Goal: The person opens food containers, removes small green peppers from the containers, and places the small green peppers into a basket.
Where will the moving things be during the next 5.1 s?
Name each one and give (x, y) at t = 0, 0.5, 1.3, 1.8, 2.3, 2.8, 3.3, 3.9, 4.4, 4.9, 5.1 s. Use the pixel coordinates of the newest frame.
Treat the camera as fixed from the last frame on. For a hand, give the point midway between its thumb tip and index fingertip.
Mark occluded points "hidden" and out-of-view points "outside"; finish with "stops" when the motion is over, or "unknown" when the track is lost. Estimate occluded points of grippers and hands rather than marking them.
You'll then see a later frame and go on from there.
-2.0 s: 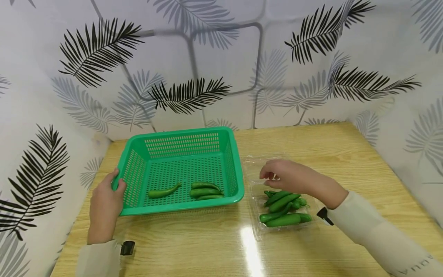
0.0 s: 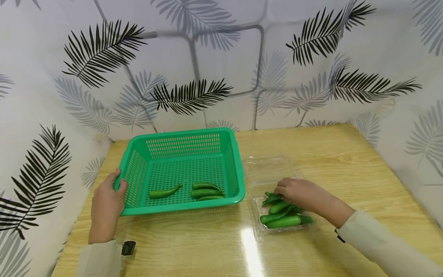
slender dark green pepper: (276, 198) (268, 173) (207, 176) (205, 192) hidden hidden hidden hidden hidden hidden hidden
long light green pepper: (285, 222) (285, 222) (285, 222) (285, 222) (285, 222) (285, 222) (285, 222) (285, 222) (284, 220) (280, 206) (269, 200)
right hand: (275, 192) (269, 173) (213, 175) (208, 188) (209, 195) (208, 191) (226, 186) (262, 203) (279, 216) (275, 204) (265, 197)

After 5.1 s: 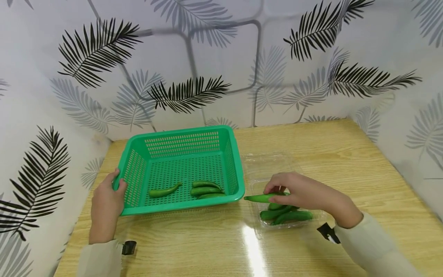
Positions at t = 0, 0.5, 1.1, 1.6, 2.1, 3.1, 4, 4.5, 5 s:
long light green pepper: (265, 199) (233, 195) (209, 189) (200, 191) (200, 197) (209, 195) stops
right hand: (264, 195) (239, 190) (214, 185) (203, 187) (203, 194) (209, 183) (267, 188) (281, 196) (279, 196)

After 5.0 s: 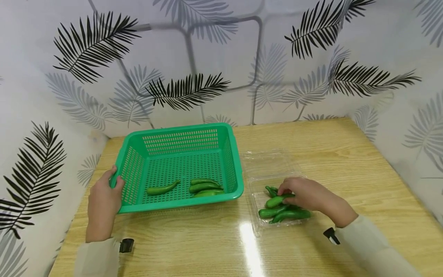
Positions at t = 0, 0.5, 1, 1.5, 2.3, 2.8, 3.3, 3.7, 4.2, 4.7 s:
plump light green pepper: (278, 200) (263, 178) (219, 178) (196, 186) (199, 190) (199, 190) (203, 189) stops
right hand: (277, 195) (266, 177) (226, 176) (204, 182) (204, 186) (204, 182) (226, 181) (253, 182) (275, 198) (275, 204)

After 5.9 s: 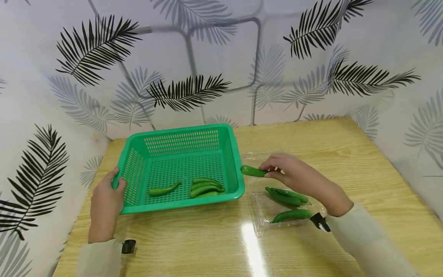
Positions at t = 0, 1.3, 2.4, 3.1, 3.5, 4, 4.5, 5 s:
thick dark green pepper: (255, 172) (204, 189) stops
pair of green peppers: (286, 197) (286, 197) (286, 197) (286, 197) (286, 197) (285, 198) (283, 201) (282, 186)
right hand: (261, 172) (212, 185) (222, 175) (268, 178) (281, 187) (281, 191) (280, 193) (280, 177)

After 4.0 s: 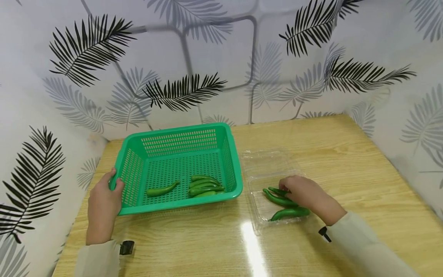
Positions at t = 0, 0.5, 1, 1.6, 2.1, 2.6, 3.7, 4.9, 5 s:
pair of green peppers: (280, 197) (279, 199) (278, 185) (262, 164) (236, 161) (212, 170) (203, 172) (206, 166) (206, 166)
right hand: (279, 189) (277, 191) (277, 175) (262, 154) (237, 151) (214, 158) (207, 167) (230, 171) (237, 172)

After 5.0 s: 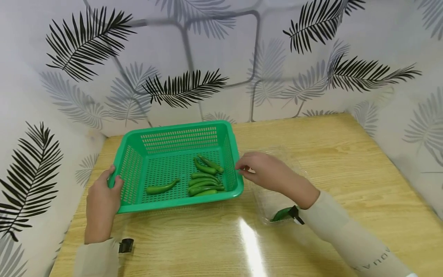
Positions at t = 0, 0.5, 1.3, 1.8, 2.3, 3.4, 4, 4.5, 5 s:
curved dark green pepper: (284, 212) (284, 212) (287, 213) (288, 206) (279, 171) (207, 175) stops
right hand: (238, 171) (266, 179) (282, 207) (283, 202) (278, 173) (213, 175) (212, 172) (215, 174) (220, 173)

